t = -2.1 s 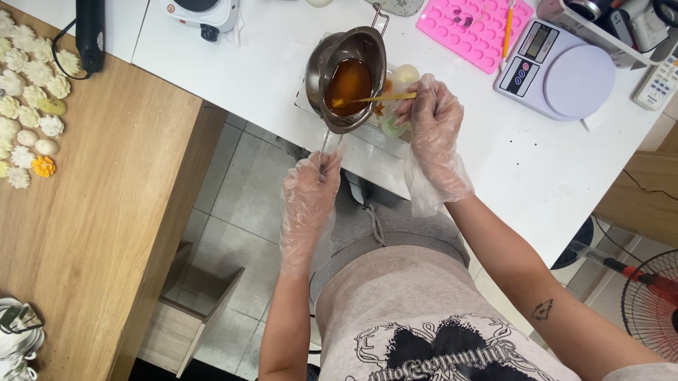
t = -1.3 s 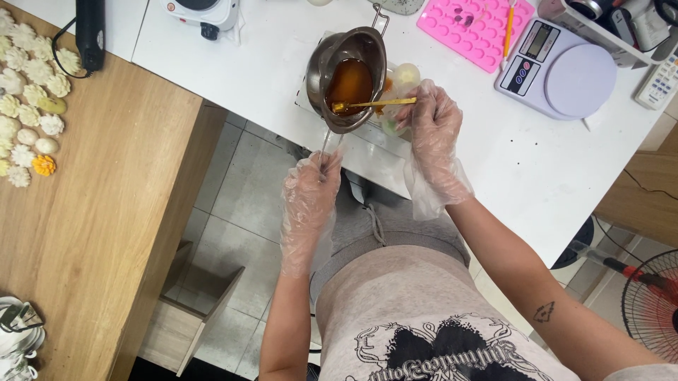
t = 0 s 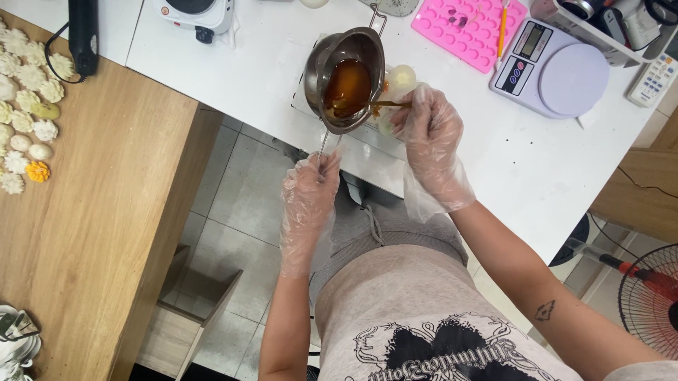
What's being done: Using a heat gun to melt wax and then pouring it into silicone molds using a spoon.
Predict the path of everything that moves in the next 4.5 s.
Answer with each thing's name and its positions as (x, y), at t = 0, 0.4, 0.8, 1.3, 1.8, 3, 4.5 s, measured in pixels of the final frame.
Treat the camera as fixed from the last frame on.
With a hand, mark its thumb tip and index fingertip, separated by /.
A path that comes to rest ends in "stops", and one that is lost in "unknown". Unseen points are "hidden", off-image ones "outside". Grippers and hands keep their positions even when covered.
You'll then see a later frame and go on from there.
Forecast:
long gold spoon: (373, 103) (386, 93) (384, 93) (382, 92) (384, 91) (389, 87) (406, 120)
right hand: (416, 94)/(401, 104) (435, 87)/(419, 95) (430, 83)/(416, 88) (434, 78)/(415, 88) (435, 79)/(418, 87) (442, 74)/(423, 85) (450, 132)/(444, 145)

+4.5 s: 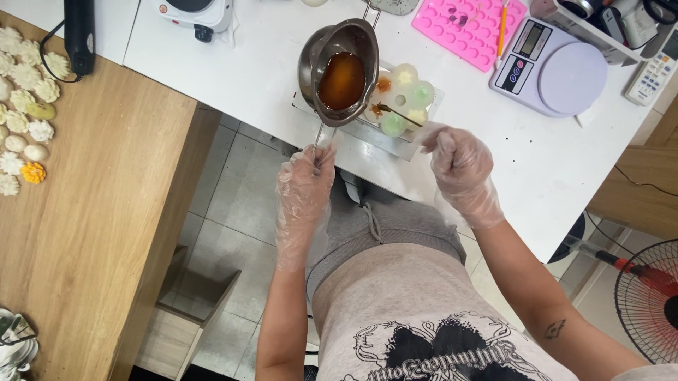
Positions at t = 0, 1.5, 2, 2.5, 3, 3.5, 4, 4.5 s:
long gold spoon: (403, 116) (399, 81) (393, 84) (390, 85) (401, 87) (421, 110) (405, 115) (401, 84)
right hand: (446, 127)/(441, 140) (453, 69)/(432, 78) (439, 76)/(425, 83) (442, 71)/(423, 80) (457, 73)/(437, 82) (475, 100)/(456, 108) (440, 128)/(439, 141) (457, 79)/(439, 85)

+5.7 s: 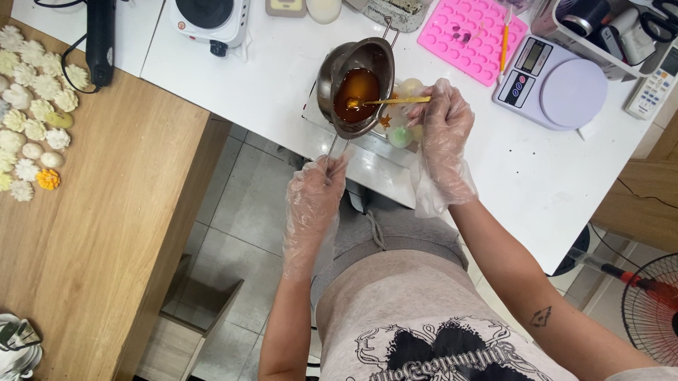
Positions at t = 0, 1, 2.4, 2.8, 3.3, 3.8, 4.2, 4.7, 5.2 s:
long gold spoon: (390, 102) (394, 101) (425, 120) (411, 123) (401, 106) (398, 103) (396, 104) (401, 106) (423, 120)
right hand: (440, 85)/(422, 96) (443, 88)/(426, 95) (477, 112)/(459, 119) (450, 130)/(440, 134) (452, 96)/(434, 103) (447, 93)/(431, 99) (445, 91)/(428, 100) (454, 89)/(436, 99) (476, 104)/(458, 115)

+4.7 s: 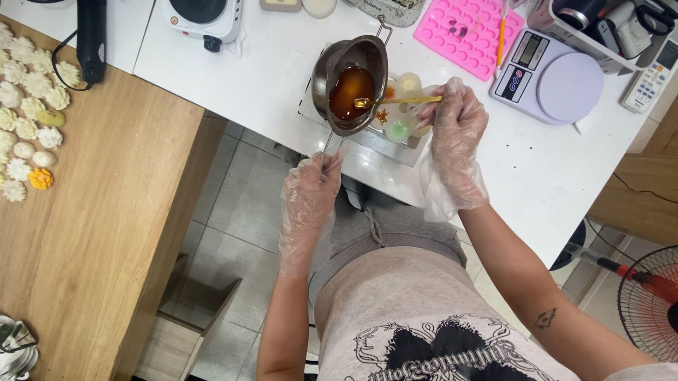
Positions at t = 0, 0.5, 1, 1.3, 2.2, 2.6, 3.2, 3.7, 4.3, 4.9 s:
long gold spoon: (399, 102) (422, 116) (415, 116) (421, 109) (403, 74) (402, 76) (402, 77) (402, 78) (408, 79) (397, 89)
right hand: (453, 84)/(434, 95) (475, 99)/(457, 110) (463, 98)/(447, 110) (476, 90)/(455, 104) (457, 66)/(440, 67) (453, 69)/(439, 70) (454, 69)/(439, 72) (454, 68)/(440, 70) (462, 70)/(444, 77) (446, 74)/(427, 84)

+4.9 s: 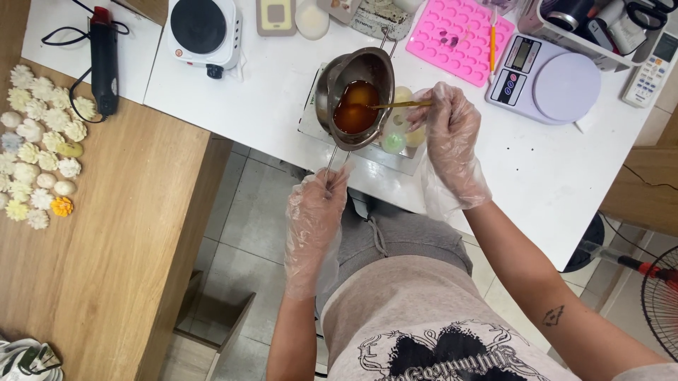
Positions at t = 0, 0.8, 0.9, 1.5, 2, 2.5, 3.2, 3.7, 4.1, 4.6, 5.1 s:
long gold spoon: (392, 105) (411, 113) (423, 116) (432, 133) (430, 129) (404, 112) (410, 114) (437, 125) (429, 133) (428, 121) (399, 99)
right hand: (438, 88)/(421, 98) (465, 95)/(442, 106) (477, 99)/(453, 111) (480, 129)/(464, 135) (480, 129)/(464, 134) (442, 115)/(431, 118) (462, 100)/(443, 107) (492, 116)/(471, 123) (480, 135)/(467, 140) (486, 127)/(469, 130) (441, 99)/(426, 102)

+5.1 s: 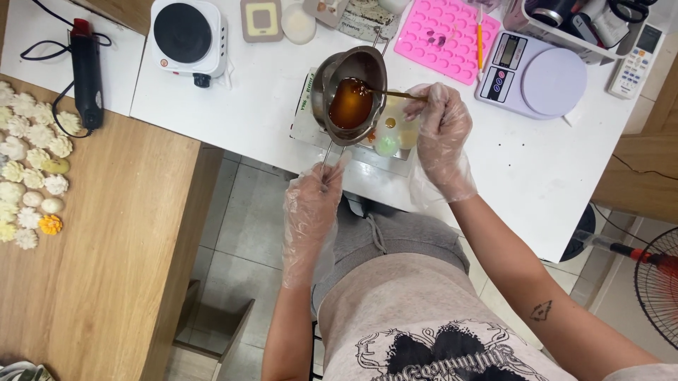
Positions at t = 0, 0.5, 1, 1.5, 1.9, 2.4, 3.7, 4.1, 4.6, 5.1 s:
long gold spoon: (391, 93) (387, 96) (390, 95) (388, 96) (389, 96) (385, 101) (387, 95) (386, 93) (389, 90) (419, 108)
right hand: (433, 91)/(418, 95) (440, 82)/(421, 91) (433, 90)/(421, 93) (435, 87)/(418, 93) (438, 85)/(420, 93) (436, 86)/(417, 94) (435, 84)/(419, 90) (436, 79)/(417, 87) (440, 80)/(423, 85) (473, 101)/(454, 106)

